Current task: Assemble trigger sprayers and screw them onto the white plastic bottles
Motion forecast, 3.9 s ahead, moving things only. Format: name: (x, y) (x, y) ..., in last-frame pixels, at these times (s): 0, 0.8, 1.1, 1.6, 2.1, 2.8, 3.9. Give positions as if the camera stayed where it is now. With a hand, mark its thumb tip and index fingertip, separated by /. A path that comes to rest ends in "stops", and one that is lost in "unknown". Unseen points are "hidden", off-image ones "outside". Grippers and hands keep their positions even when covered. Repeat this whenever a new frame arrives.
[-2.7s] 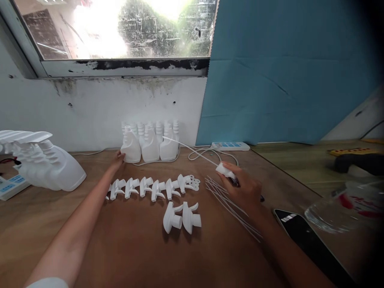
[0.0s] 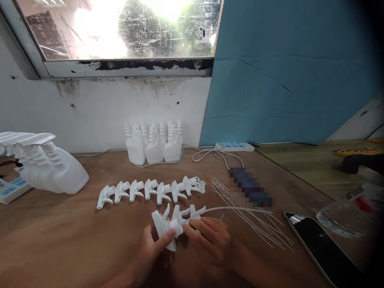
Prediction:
white trigger sprayer head: (166, 229) (167, 231) (169, 232) (170, 234) (174, 236) (141, 212) (158, 229)
thin white dip tube: (235, 208) (227, 212) (232, 212) (230, 209) (229, 224) hidden hidden
slim metal pick tool: hidden hidden hidden hidden (216, 217) (217, 190) (215, 193)
left hand: (174, 227)/(172, 229) (176, 230)/(172, 229) (177, 232)/(172, 229) (179, 234)/(173, 231) (180, 242)/(179, 240) (144, 207)/(145, 216) (156, 210)/(145, 224)
right hand: (194, 235)/(182, 230) (189, 232)/(182, 228) (191, 234)/(182, 229) (193, 237)/(182, 231) (187, 246)/(194, 257) (211, 187)/(220, 198) (211, 189)/(213, 195)

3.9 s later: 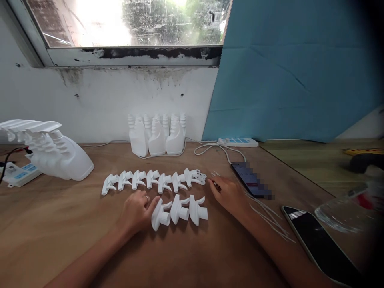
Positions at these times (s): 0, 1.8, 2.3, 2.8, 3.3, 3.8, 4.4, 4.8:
white plastic bottle: (76, 160) hidden (96, 160) (95, 161) (97, 161) (97, 162) (113, 154) (146, 190)
white trigger sprayer head: (47, 128) hidden (73, 127) (73, 128) (75, 129) (82, 128) (113, 127) (174, 167)
white plastic bottle: (62, 162) hidden (83, 162) stops
white trigger sprayer head: (32, 127) hidden (59, 126) stops
slim metal pick tool: (215, 184) (219, 190) (217, 192) (213, 194) (215, 192) (215, 192) hidden hidden
white bottle with trigger sprayer: (49, 156) hidden (69, 155) stops
white bottle with trigger sprayer: (37, 154) hidden (58, 154) (54, 157) stops
right hand: (211, 180)/(212, 186) (212, 183)/(211, 188) (211, 186)/(209, 191) (207, 188)/(208, 194) (209, 187)/(207, 192) (208, 186)/(207, 191) (190, 165)/(198, 138) (157, 184)/(170, 176)

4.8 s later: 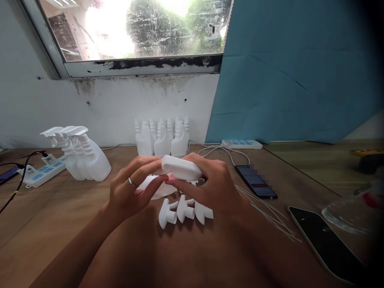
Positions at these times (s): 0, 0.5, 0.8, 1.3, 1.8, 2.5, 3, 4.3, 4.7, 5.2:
white plastic bottle: (157, 186) (180, 163) (162, 199) (168, 145) (179, 145) stops
white trigger sprayer head: (181, 167) (220, 131) (247, 170) (301, 146) (270, 149) (254, 152) (196, 218) (144, 201) stops
thin white dip tube: hidden hidden hidden (244, 119) (237, 149) (247, 200) (278, 261) hidden hidden hidden
left hand: (162, 174)/(168, 164) (172, 179)/(172, 152) (147, 201)/(172, 193) (173, 153)/(167, 140) (189, 157)/(174, 144) (190, 155)/(175, 143) (204, 197)/(202, 200) (150, 188)/(151, 193) stops
right hand: (169, 180)/(179, 174) (204, 138)/(211, 142) (227, 179)/(220, 165) (278, 150)/(292, 146) (261, 156)/(264, 158) (259, 156)/(246, 157) (207, 219)/(208, 229) (207, 185)/(206, 184) (207, 183)/(199, 181) (213, 180)/(204, 176)

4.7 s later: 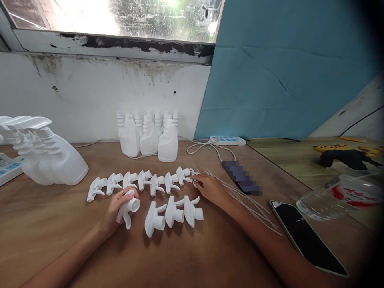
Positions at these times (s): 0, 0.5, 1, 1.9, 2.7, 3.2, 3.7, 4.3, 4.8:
white trigger sprayer head: (128, 207) (128, 205) (133, 204) (138, 208) (141, 212) (133, 214) (145, 212) (139, 212) (136, 216)
slim metal pick tool: (198, 182) (202, 180) (192, 190) (161, 221) (164, 228) (153, 228) (169, 230) (163, 221) (160, 223)
left hand: (134, 194)/(135, 198) (132, 191)/(135, 196) (131, 189)/(136, 197) (143, 197)/(139, 202) (146, 200)/(141, 205) (140, 199)/(136, 204) (150, 205)/(144, 209) (146, 202)/(141, 205) (145, 202)/(140, 207)

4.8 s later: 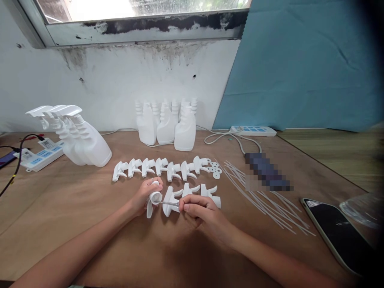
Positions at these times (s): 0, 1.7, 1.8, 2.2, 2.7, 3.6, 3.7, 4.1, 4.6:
white trigger sprayer head: (154, 198) (151, 186) (150, 186) (155, 188) (156, 199) stops
white plastic bottle: (96, 147) (96, 147) (96, 147) (96, 147) (96, 147) (95, 146) (95, 146) (95, 147) (120, 145)
white trigger sprayer head: (70, 112) (70, 112) (70, 112) (70, 112) (70, 112) (69, 113) (70, 112) (70, 113) (148, 113)
slim metal pick tool: (179, 205) (210, 183) (220, 169) (226, 169) (226, 165) (223, 167) (223, 166) (224, 168) (231, 166)
left hand: (164, 185)/(159, 189) (149, 177)/(152, 178) (148, 177)/(151, 176) (156, 192)/(155, 186) (159, 203)/(160, 205) (92, 152)/(75, 152) (94, 153)/(79, 155) (101, 157)/(88, 157) (116, 160)/(108, 154)
right hand: (184, 206)/(181, 213) (205, 186)/(198, 166) (216, 173)/(210, 157) (224, 171)/(217, 159) (223, 169)/(218, 160) (223, 171)/(216, 163) (223, 171)/(216, 163) (223, 171)/(216, 164) (225, 167)/(228, 167)

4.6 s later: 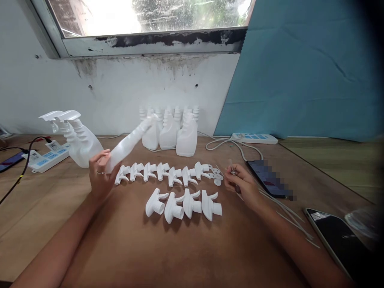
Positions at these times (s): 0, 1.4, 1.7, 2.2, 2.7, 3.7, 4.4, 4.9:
white plastic bottle: (124, 149) (161, 188) (144, 149) (165, 136) (167, 137) stops
white trigger sprayer head: (152, 119) (216, 190) (243, 171) (254, 167) (249, 169) (192, 211) (176, 229) (170, 189)
thin white dip tube: hidden hidden (206, 149) (221, 134) (214, 137) (243, 158) (287, 218) hidden
slim metal pick tool: (232, 173) (222, 226) (255, 188) (275, 168) (268, 170) (244, 253) (250, 261) (224, 240)
left hand: (120, 163)/(113, 157) (147, 174)/(156, 169) (132, 138)/(137, 140) (157, 144)/(156, 142) (158, 145)/(157, 140) (192, 223)/(201, 208) (181, 244)/(181, 244) (165, 182)/(168, 185)
right hand: (226, 173)/(229, 173) (209, 197)/(215, 206) (230, 174)/(243, 179) (240, 164)/(259, 166) (238, 166)/(251, 167) (217, 227)/(208, 226) (244, 230)/(239, 233) (233, 160)/(233, 163)

